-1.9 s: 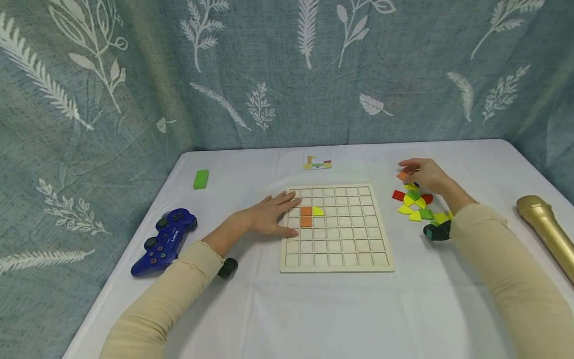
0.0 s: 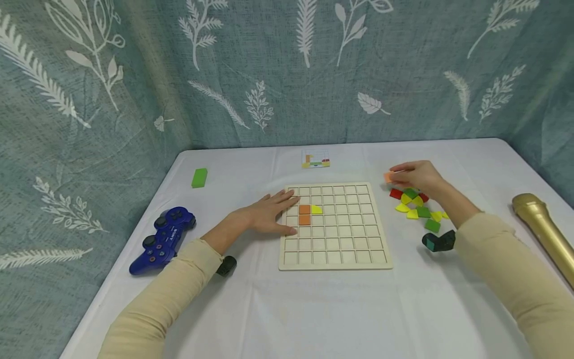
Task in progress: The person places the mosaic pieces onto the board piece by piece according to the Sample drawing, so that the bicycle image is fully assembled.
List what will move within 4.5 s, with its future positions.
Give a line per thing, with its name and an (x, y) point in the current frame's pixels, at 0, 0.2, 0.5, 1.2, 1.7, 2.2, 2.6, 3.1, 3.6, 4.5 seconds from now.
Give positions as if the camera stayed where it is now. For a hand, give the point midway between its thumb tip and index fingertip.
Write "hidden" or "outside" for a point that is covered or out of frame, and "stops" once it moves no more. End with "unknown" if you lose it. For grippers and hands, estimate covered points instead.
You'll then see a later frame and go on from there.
orange square tile: (389, 177) (382, 181) (372, 187) (351, 206) (335, 218) (319, 227) (311, 229) (307, 230) stops
right hand: (377, 172) (370, 177) (361, 184) (340, 202) (325, 214) (309, 223) (301, 225) (297, 226) (296, 226) (298, 220)

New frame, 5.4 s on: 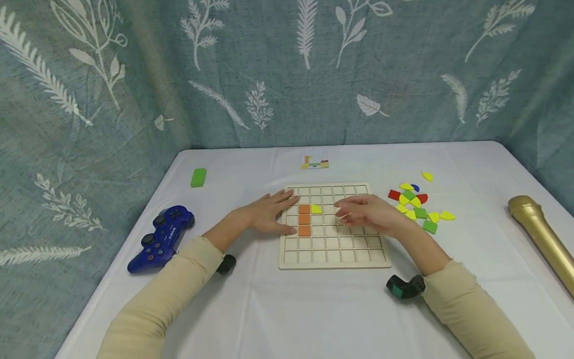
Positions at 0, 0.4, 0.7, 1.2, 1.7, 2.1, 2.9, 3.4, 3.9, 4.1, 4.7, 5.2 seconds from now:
yellow quarter-circle tile: (447, 215) (447, 215) (447, 215) (447, 215) (447, 215) (447, 213) (449, 185) (427, 177) (391, 190) (376, 198) (344, 214) (311, 231)
right hand: (325, 205) (360, 180) (385, 173) (421, 182) (425, 203) (425, 206) (427, 186) (407, 176) (374, 186) (361, 194) (331, 210) (300, 226)

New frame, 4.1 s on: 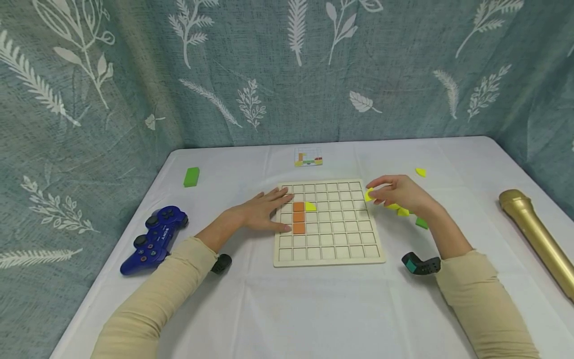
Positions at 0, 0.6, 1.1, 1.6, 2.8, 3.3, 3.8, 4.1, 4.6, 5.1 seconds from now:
yellow quarter-circle tile: (369, 194) (337, 211) (305, 229) (292, 236) (285, 241) stops
right hand: (354, 191) (324, 207) (294, 224) (281, 233) (272, 229) (268, 231) (282, 215) (303, 203) (338, 191) (374, 180)

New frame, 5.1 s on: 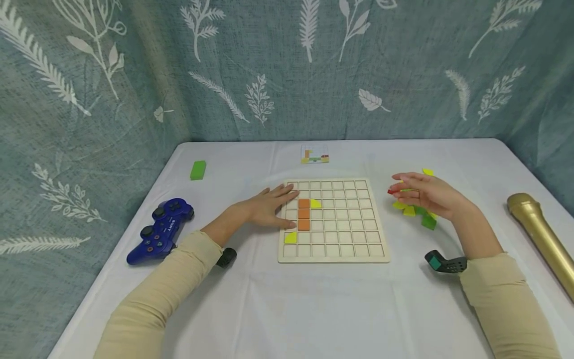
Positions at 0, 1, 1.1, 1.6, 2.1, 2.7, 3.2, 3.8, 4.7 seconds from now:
yellow quarter-circle tile: (433, 215) (431, 210) (430, 208) (423, 205) (423, 203) (423, 189) (402, 191) (362, 215) (317, 244)
right hand: (381, 179) (415, 194) (414, 193) (405, 196) (404, 198) (405, 187) (383, 188) (347, 211) (304, 239)

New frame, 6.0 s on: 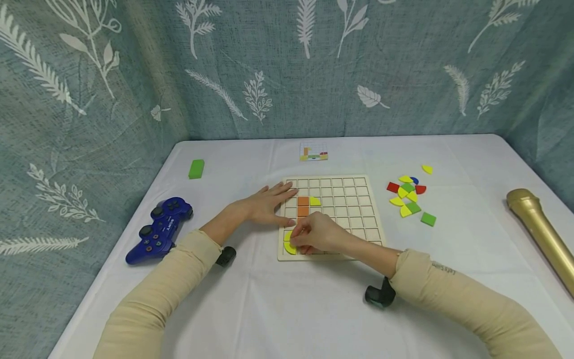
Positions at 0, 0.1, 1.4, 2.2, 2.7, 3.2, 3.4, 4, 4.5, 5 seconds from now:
yellow quarter-circle tile: (405, 211) (405, 211) (405, 211) (405, 211) (405, 211) (405, 211) (404, 211) (402, 214) (397, 219) (396, 218)
right hand: (280, 241) (280, 240) (280, 239) (328, 214) (366, 187) (386, 183) (390, 182) (388, 186) (381, 199) (375, 210)

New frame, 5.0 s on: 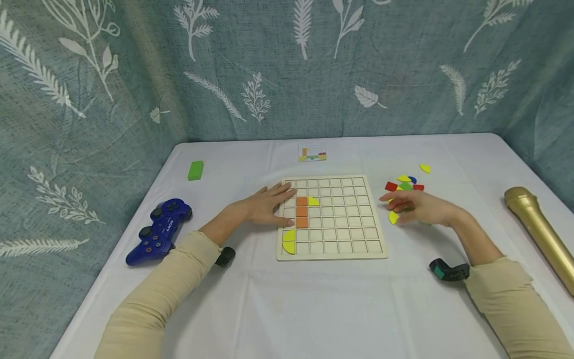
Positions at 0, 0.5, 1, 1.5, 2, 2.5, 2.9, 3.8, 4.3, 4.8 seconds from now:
yellow quarter-circle tile: (394, 217) (391, 217) (393, 213) (387, 205) (378, 208) (357, 216) (336, 225) (307, 232) (303, 233) (302, 233)
right hand: (373, 209) (373, 211) (374, 213) (372, 204) (365, 207) (345, 216) (325, 224) (298, 231) (294, 233) (295, 234)

